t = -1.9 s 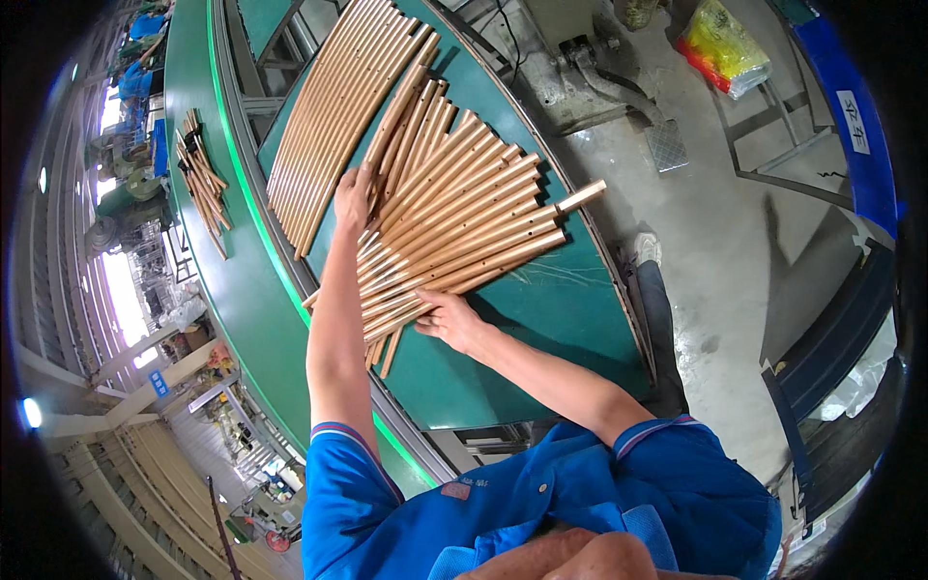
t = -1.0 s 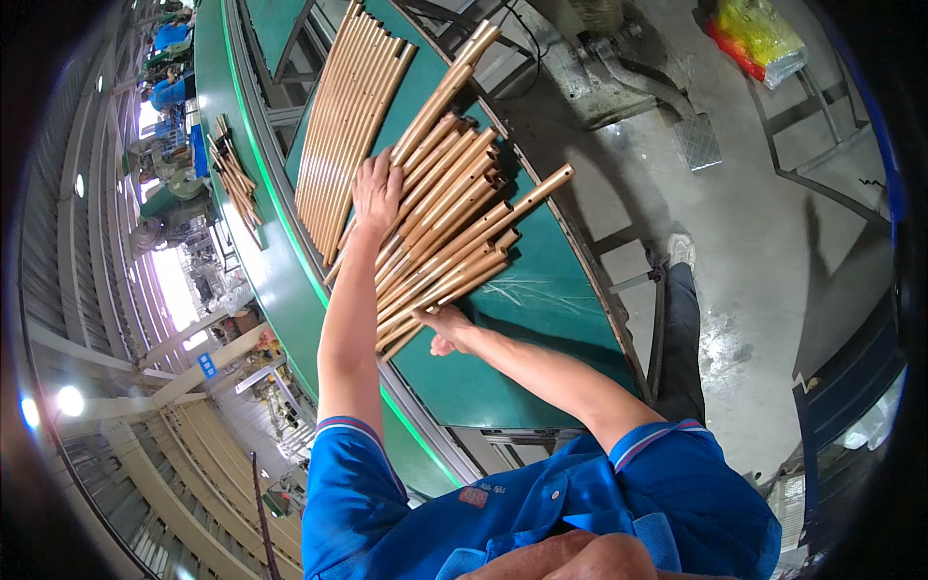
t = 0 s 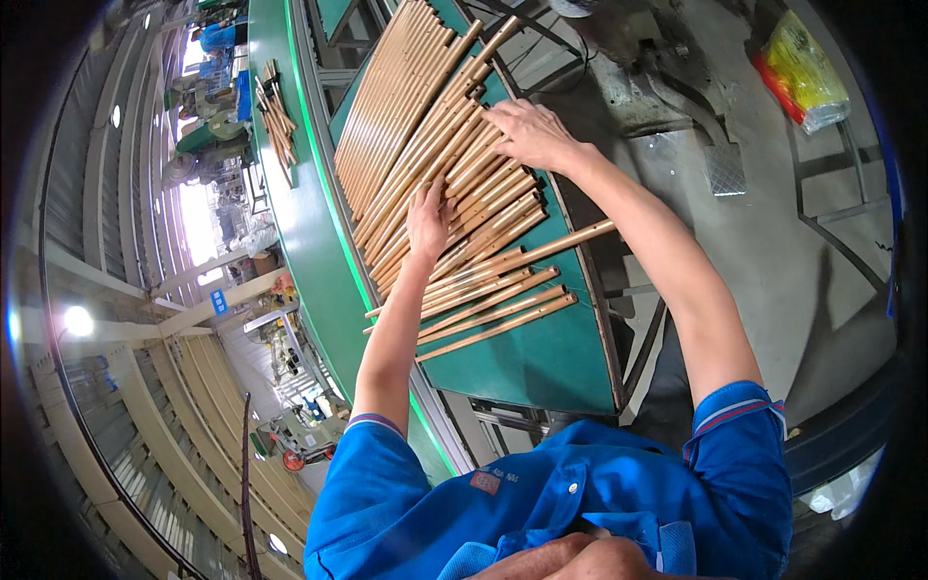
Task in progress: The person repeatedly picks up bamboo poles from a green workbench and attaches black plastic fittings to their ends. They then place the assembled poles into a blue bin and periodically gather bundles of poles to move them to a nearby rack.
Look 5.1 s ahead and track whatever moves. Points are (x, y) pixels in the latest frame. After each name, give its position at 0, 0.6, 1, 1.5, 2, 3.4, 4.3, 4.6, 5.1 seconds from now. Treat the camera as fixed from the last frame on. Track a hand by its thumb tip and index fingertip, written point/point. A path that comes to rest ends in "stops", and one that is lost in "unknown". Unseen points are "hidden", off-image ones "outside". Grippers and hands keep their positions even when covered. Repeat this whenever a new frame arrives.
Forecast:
bundle of copper-coloured poles: (452, 203) (468, 258) stops
small bunch of copper-coloured poles: hidden (261, 308) (325, 395) (342, 310) (250, 400) (335, 246) (420, 224) (370, 256) (370, 256)
few copper-coloured poles: hidden hidden hidden hidden hidden hidden (499, 350) (472, 384) (363, 370)
pair of copper-coloured poles: hidden hidden hidden hidden (476, 329) (476, 329) (476, 329) (476, 329) (459, 339)
left hand: (450, 201)/(438, 178) (276, 288)/(274, 283) (277, 362)/(284, 364) (407, 291)/(397, 267) (226, 380)/(231, 387) (207, 320)/(218, 303) (379, 249)/(390, 251) (426, 297)/(445, 301) (328, 295)/(328, 294)
right hand: (498, 144)/(492, 113) (566, 113)/(565, 93) (464, 105)/(465, 97) (377, 303)/(382, 305) (505, 118)/(496, 115) (526, 183)/(523, 179) (606, 466)/(606, 463) (530, 500)/(542, 503) (554, 314)/(544, 303)

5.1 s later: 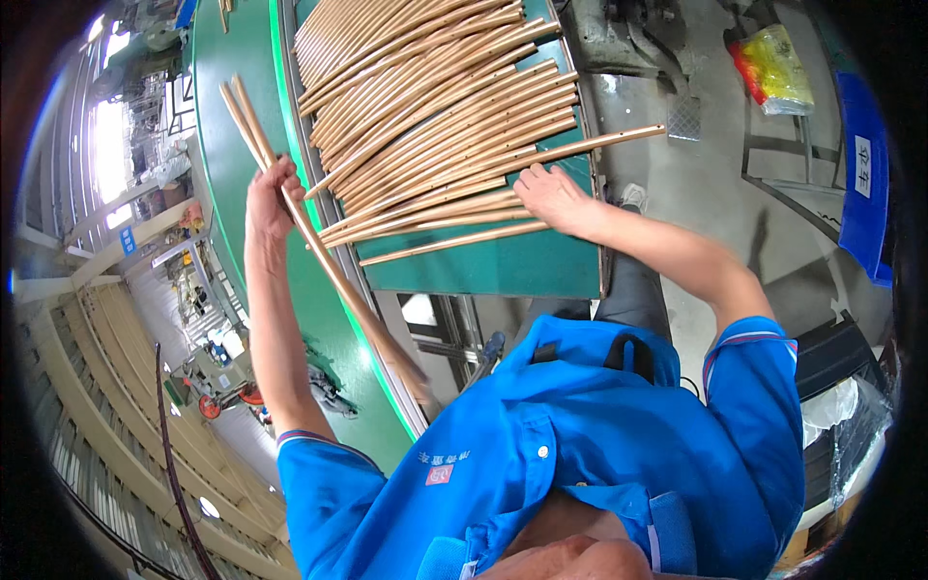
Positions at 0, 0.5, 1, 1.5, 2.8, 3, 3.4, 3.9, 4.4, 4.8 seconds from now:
few copper-coloured poles: (322, 254) (459, 85) (408, 78) hidden hidden hidden hidden hidden hidden hidden
pair of copper-coloured poles: (435, 220) (474, 253) (526, 252) (346, 200) (386, 125) (402, 122) hidden hidden hidden hidden
left hand: (291, 156)/(290, 157) (455, 78)/(459, 76) (401, 75)/(369, 51) (326, 148)/(333, 152) (438, 82)/(417, 57) (479, 88)/(450, 54) (775, 176)/(773, 126) (858, 130)/(831, 68) unknown
right hand: (538, 202)/(530, 190) (570, 290)/(578, 285) (685, 409)/(684, 392) (480, 313)/(471, 268) (574, 238)/(572, 226) (671, 289)/(672, 285) (697, 306)/(698, 301) (753, 285)/(749, 285) (818, 287)/(813, 289) (901, 320)/(897, 315)

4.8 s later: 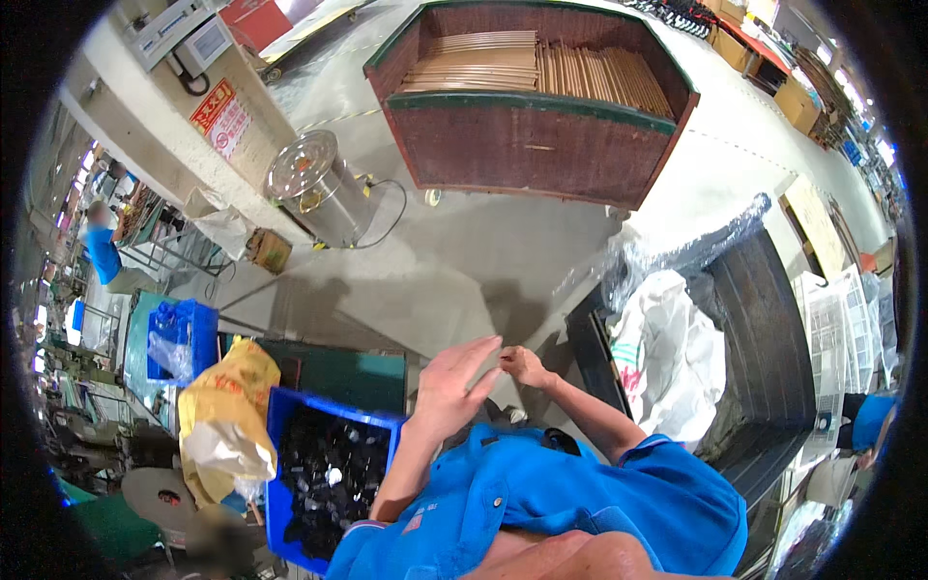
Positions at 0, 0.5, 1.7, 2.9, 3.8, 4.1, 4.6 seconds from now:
left hand: (488, 372)/(489, 343) (480, 194)/(482, 196) (504, 92)/(490, 99) (465, 87)/(462, 106) (468, 69)/(466, 87) (469, 68)/(464, 81) (467, 51)/(450, 71)
right hand: (498, 367)/(501, 365) (543, 239)/(546, 243) (559, 59)/(559, 60) (487, 66)/(475, 57) (479, 75)/(484, 81) (473, 68)/(476, 82) (479, 63)/(474, 79)

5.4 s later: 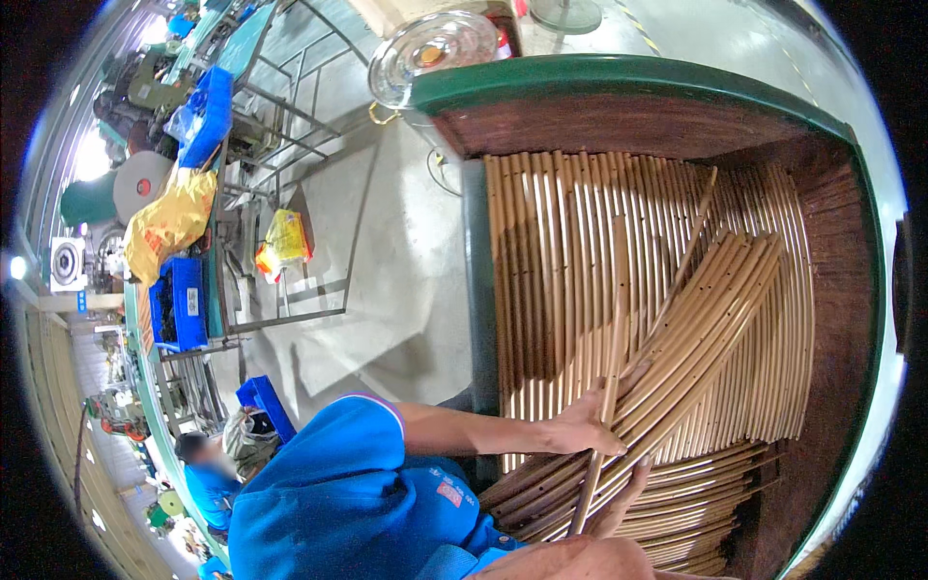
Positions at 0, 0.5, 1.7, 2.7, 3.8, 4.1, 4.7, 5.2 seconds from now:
large bundle of copper-coloured poles: (652, 384) (548, 533) (131, 390) (125, 369) (140, 322) (145, 308) (150, 295) (148, 299)
left hand: (621, 454)/(628, 385) outside/(492, 506) (130, 413)/(130, 401) (123, 380)/(124, 375) (136, 327)/(143, 329) (141, 312)/(150, 315) (144, 297)/(149, 314) (139, 314)/(151, 317)
right hand: (642, 460)/(637, 437) (594, 568)/(595, 525) (132, 396)/(142, 387) (124, 370)/(131, 369) (135, 323)/(142, 320) (138, 310)/(144, 306) (144, 283)/(145, 279) (139, 292)/(138, 279)

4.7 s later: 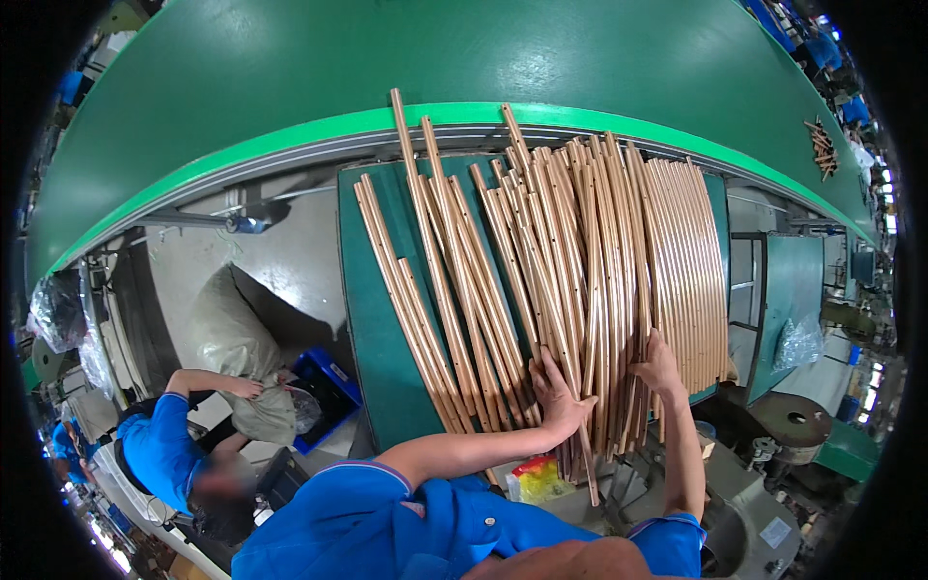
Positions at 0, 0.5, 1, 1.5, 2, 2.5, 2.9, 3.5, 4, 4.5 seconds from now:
large bundle of copper-coloured poles: (594, 297) (589, 293) (559, 290) (574, 283) (574, 312) (568, 345) stops
left hand: (595, 396)/(541, 350) (560, 398)/(530, 353) (492, 325)/(436, 263) (560, 311)/(547, 252) (575, 323)/(577, 283) (492, 318)/(470, 277) (494, 324)/(460, 274) (481, 304)/(435, 273) (489, 350)/(486, 362) (457, 353)/(454, 347)
right hand: (633, 366)/(645, 331) (628, 335)/(663, 313) (525, 356)/(565, 322) (560, 341)/(597, 313) (576, 337)/(588, 313) (528, 484)/(536, 476) (551, 430)/(552, 422) outside outside outside

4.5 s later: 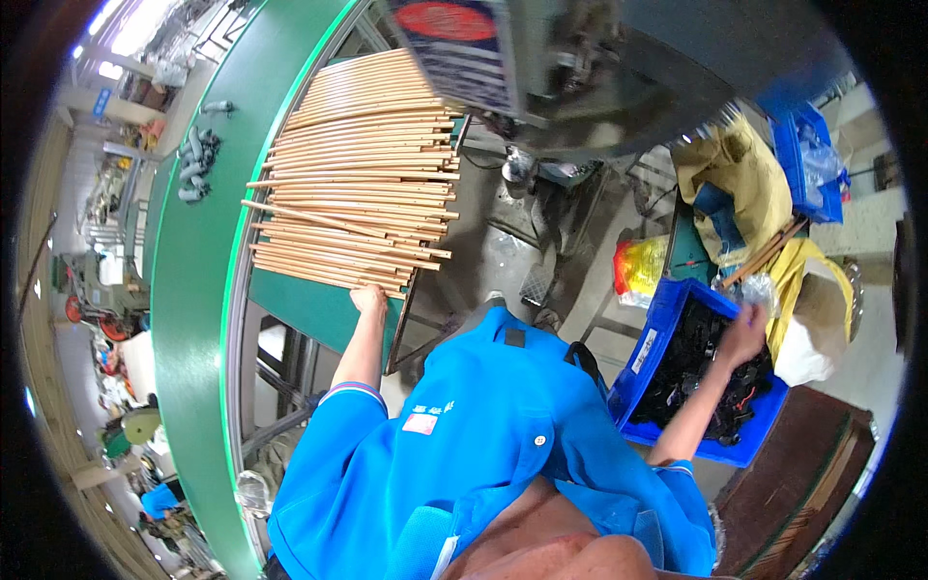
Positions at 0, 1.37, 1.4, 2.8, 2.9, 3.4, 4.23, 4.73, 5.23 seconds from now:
black plastic fitting: (754, 313) (593, 150) (594, 148) hidden hidden hidden hidden hidden hidden
single copper-coloured pole: (328, 280) (323, 291) (323, 289) (346, 281) (347, 280) (344, 262) (356, 222) hidden hidden
handful of copper-coloured poles: hidden hidden hidden (378, 248) (379, 248) (389, 252) (381, 254) (363, 263) (193, 222)
left hand: (376, 282)/(372, 282) (352, 302)/(361, 287) (349, 302)/(361, 287) (387, 269)/(391, 242) (389, 269)/(391, 241) (379, 245)/(382, 234) (362, 229)/(370, 217) (404, 280)/(412, 262) (188, 205)/(189, 200)
right hand: (747, 304)/(758, 302) (586, 152)/(592, 148) (585, 152)/(591, 148) (456, 255)/(454, 247) (460, 259)/(457, 249) (471, 263)/(467, 256) (462, 258)/(461, 254) (440, 283)/(435, 272) (458, 277)/(454, 272)

